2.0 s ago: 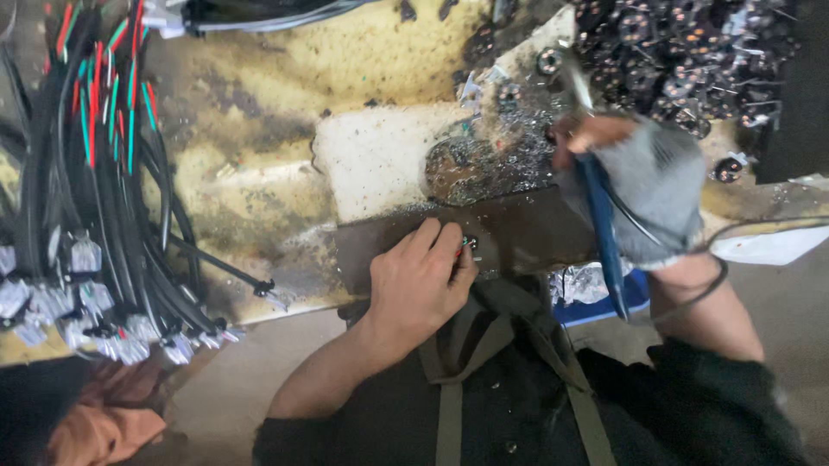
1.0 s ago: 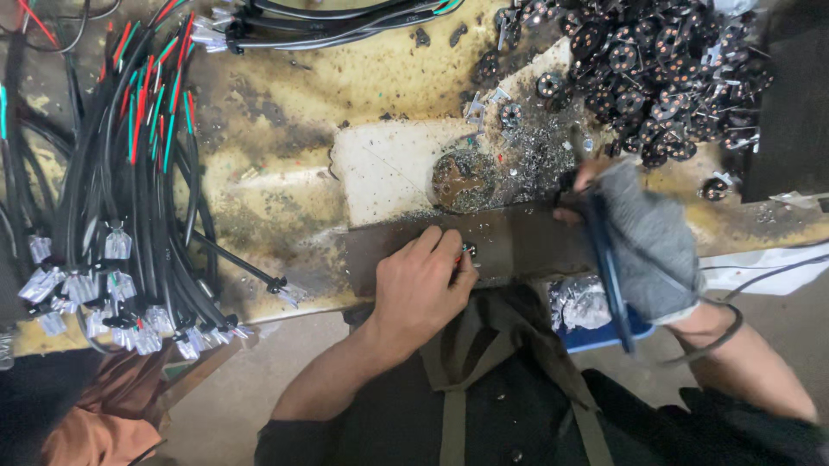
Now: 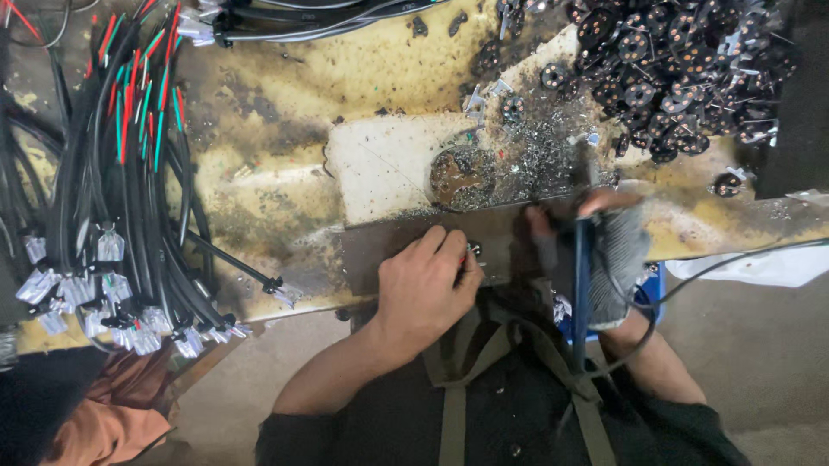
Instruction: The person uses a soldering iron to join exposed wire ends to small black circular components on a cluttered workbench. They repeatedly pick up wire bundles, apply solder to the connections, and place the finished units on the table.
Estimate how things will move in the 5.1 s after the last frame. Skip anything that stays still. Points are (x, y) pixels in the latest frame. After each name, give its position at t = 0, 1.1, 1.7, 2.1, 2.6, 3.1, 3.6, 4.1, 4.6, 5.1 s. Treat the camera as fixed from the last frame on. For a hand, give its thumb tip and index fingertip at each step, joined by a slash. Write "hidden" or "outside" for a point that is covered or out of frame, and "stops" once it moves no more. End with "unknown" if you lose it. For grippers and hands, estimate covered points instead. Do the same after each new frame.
blue soldering iron: (583, 252) (554, 269) (544, 265) (577, 265) (555, 269) (552, 264) (557, 259) (546, 265) (547, 275) (541, 285)
black cable with clear connector: (434, 282) (353, 239) (367, 50) stops
black cable with clear connector: (192, 236) hidden (180, 250) (454, 287) (442, 288) (443, 278) (436, 280) (428, 277) (435, 272) (430, 234)
small black round component: (544, 214) (491, 242) (485, 239) (514, 247) (481, 241) (483, 237) (484, 243) stops
left hand: (474, 258)/(457, 257) (407, 238)/(403, 218) (206, 253)/(168, 230) (435, 313)/(441, 268) (482, 280)/(468, 276) (478, 258)/(472, 254) (472, 255)/(464, 247) (465, 259)/(457, 249) (454, 243)/(450, 236) (449, 210)/(437, 211)
right hand: (535, 219)/(565, 206) (497, 243)/(536, 225) (490, 242)/(528, 223) (520, 246)/(530, 234) (487, 260)/(517, 241) (486, 245)/(513, 232) (496, 259)/(532, 222) (482, 247)/(513, 236) (489, 253)/(530, 236) (500, 278)/(513, 262)

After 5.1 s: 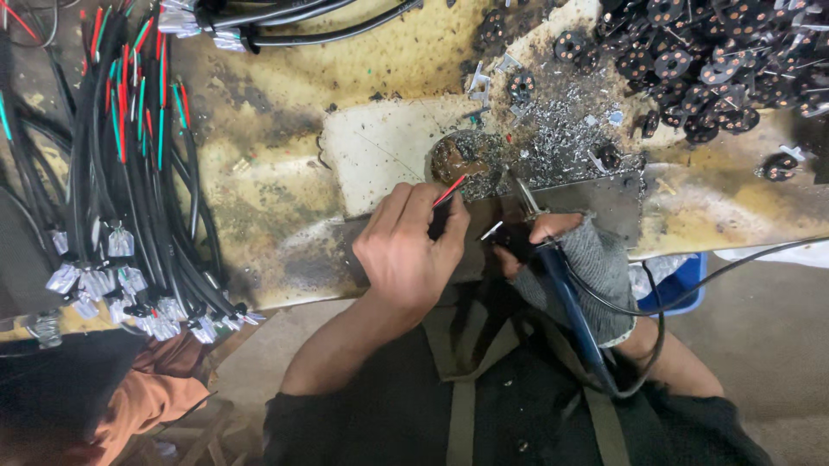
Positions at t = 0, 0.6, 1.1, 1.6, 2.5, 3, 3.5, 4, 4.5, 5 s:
blue soldering iron: (557, 274) (560, 282) (586, 321) (592, 321) (581, 330) (564, 298) (555, 305) (565, 272) (570, 265) (555, 271)
black cable with clear connector: (430, 227) (436, 271) (448, 274) (449, 273) (453, 274) (454, 269) (456, 272) (450, 266) (446, 276) (426, 232)
small black round component: (500, 234) (492, 240) (484, 245) (486, 244) (485, 245) (486, 241) (487, 242) (479, 232) (472, 223) (464, 214)
left hand: (453, 199)/(440, 200) (477, 257)/(470, 247) (484, 258)/(466, 263) (487, 253)/(467, 260) (484, 252)/(468, 263) (487, 249)/(468, 258) (486, 252)/(468, 259) (485, 254)/(468, 250) (485, 249)/(480, 238) (453, 199)/(436, 213)
right hand: (513, 267)/(528, 249) (520, 264)/(549, 246) (544, 277)/(559, 274) (544, 278)/(564, 291) (560, 279)/(575, 283) (528, 288)/(543, 275) (527, 305)/(523, 295) (505, 240)/(530, 229) (500, 236)/(512, 232) (491, 242)/(532, 236)

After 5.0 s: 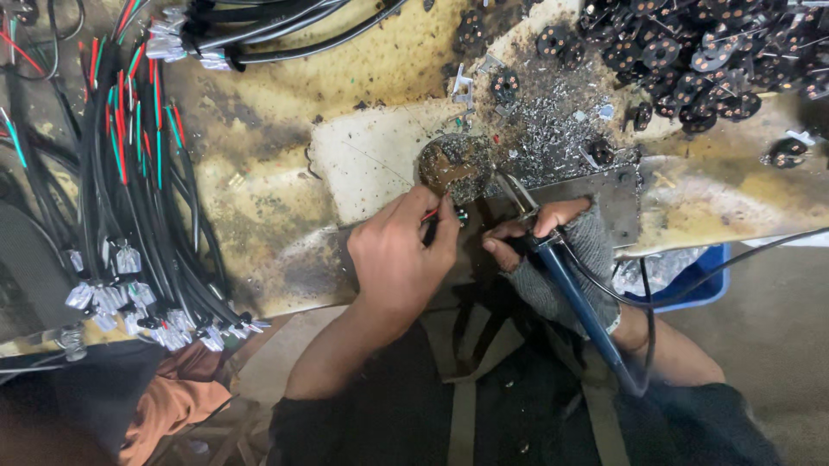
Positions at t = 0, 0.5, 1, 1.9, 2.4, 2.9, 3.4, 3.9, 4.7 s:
blue soldering iron: (557, 269) (527, 279) (528, 286) (581, 327) (587, 326) (584, 334) (585, 329) (554, 332) (649, 223)
black cable with clear connector: (421, 236) (429, 281) (423, 278) (439, 280) (438, 282) (441, 280) (440, 279) (436, 283) (434, 272)
small black round component: (459, 216) (470, 247) (462, 250) (469, 250) (473, 249) (472, 249) (471, 246) (469, 251) (470, 240)
left hand: (447, 202)/(430, 217) (457, 249)/(454, 250) (460, 268)/(451, 266) (470, 260)/(455, 259) (473, 256)/(460, 258) (472, 256)/(458, 258) (469, 254)/(454, 259) (468, 258)/(451, 262) (468, 246)/(453, 250)
right hand: (491, 241)/(531, 235) (489, 274)/(507, 244) (502, 282)/(497, 249) (536, 281)/(547, 273) (541, 280)/(552, 274) (544, 287)/(555, 288) (544, 283)/(549, 282) (519, 302)/(529, 290) (575, 201)/(618, 183)

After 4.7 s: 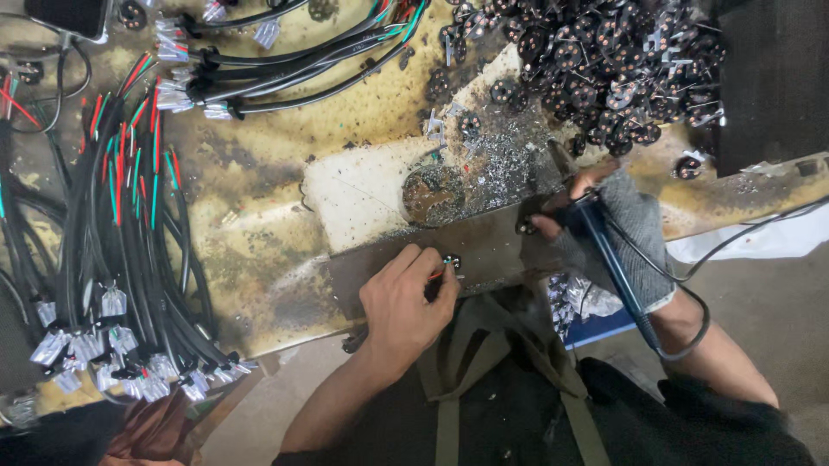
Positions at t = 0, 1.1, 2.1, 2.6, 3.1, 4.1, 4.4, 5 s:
blue soldering iron: (598, 233) (596, 248) (556, 272) (558, 276) (547, 271) (550, 272) (553, 271) (546, 267)
black cable with clear connector: (421, 295) (451, 296) (455, 297) (453, 293) (324, 223) hidden hidden hidden
black cable with clear connector: hidden hidden hidden hidden hidden (276, 345) (443, 314) (433, 304)
small black round component: (451, 263) (487, 264) (489, 266) (482, 261) hidden hidden hidden hidden
small black round component: (527, 225) (525, 223) (510, 266) (503, 260) (491, 250) (498, 259) hidden hidden
left hand: (449, 269)/(437, 273) (485, 272)/(474, 270) (483, 274)/(475, 269) (487, 268)/(473, 264) (357, 240)/(354, 212) (296, 299)/(290, 294) (465, 305)/(456, 295) (465, 277)/(461, 269)
right hand: (536, 221)/(570, 202) (535, 234)/(574, 200) (509, 276)/(535, 244) (505, 265)/(537, 239) (495, 256)/(530, 233) (500, 262)/(517, 240) (491, 264)/(529, 234) (480, 263)/(514, 231)

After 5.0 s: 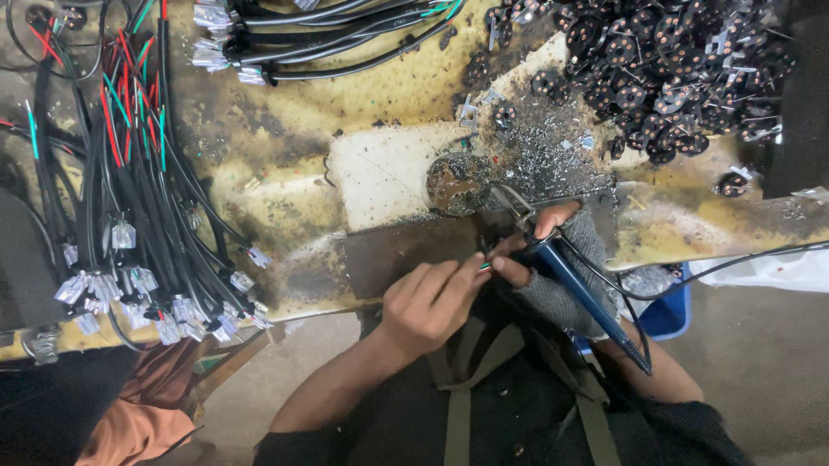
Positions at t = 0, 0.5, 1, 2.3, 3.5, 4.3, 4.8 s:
blue soldering iron: (563, 272) (554, 279) (569, 271) (544, 293) (581, 345) (602, 344) (568, 349)
black cable with clear connector: (443, 295) (440, 292) (436, 294) (415, 247) (456, 282) stops
left hand: (479, 272)/(476, 264) (471, 265)/(465, 260) (474, 277)/(467, 266) (436, 222)/(426, 223) (487, 267)/(469, 259) stops
right hand: (496, 259)/(536, 231) (490, 255)/(526, 239) (500, 273)/(510, 260) (541, 263)/(525, 258) (547, 291)/(546, 295) (561, 293)/(567, 293) (540, 313)/(546, 318)

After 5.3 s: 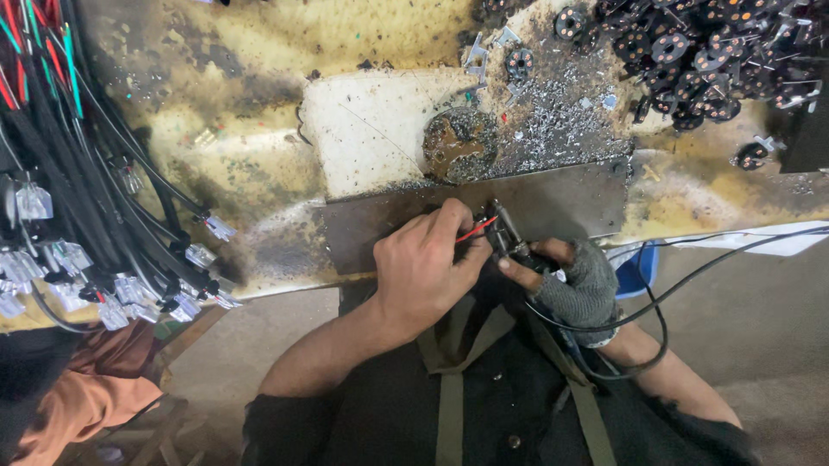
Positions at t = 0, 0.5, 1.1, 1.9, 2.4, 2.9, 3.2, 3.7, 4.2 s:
blue soldering iron: (544, 287) (577, 278) (550, 259) (545, 263) (527, 263) (514, 266) (525, 267) (519, 276) (544, 325)
black cable with clear connector: (448, 252) (450, 253) (437, 262) (395, 218) (409, 237) (422, 262) (417, 260) (432, 261) (439, 265)
small black round component: (482, 221) (481, 225) (467, 222) (440, 206) (453, 220) (459, 224) (457, 226) (459, 232) (468, 235)
left hand: (484, 238)/(465, 226) (485, 239)/(465, 226) (479, 235)/(471, 226) (425, 185)/(409, 203) (440, 205)/(425, 220) (469, 244)/(470, 242) (444, 242)/(441, 238) (459, 243)/(446, 240) (466, 243)/(452, 244)
right hand: (506, 272)/(528, 262) (523, 244)/(537, 232) (497, 224)/(525, 216) (495, 251)/(515, 226) (463, 240)/(504, 232) (496, 234)/(492, 225) (506, 230)/(496, 232) (487, 265)/(494, 239) (515, 301)/(512, 310)

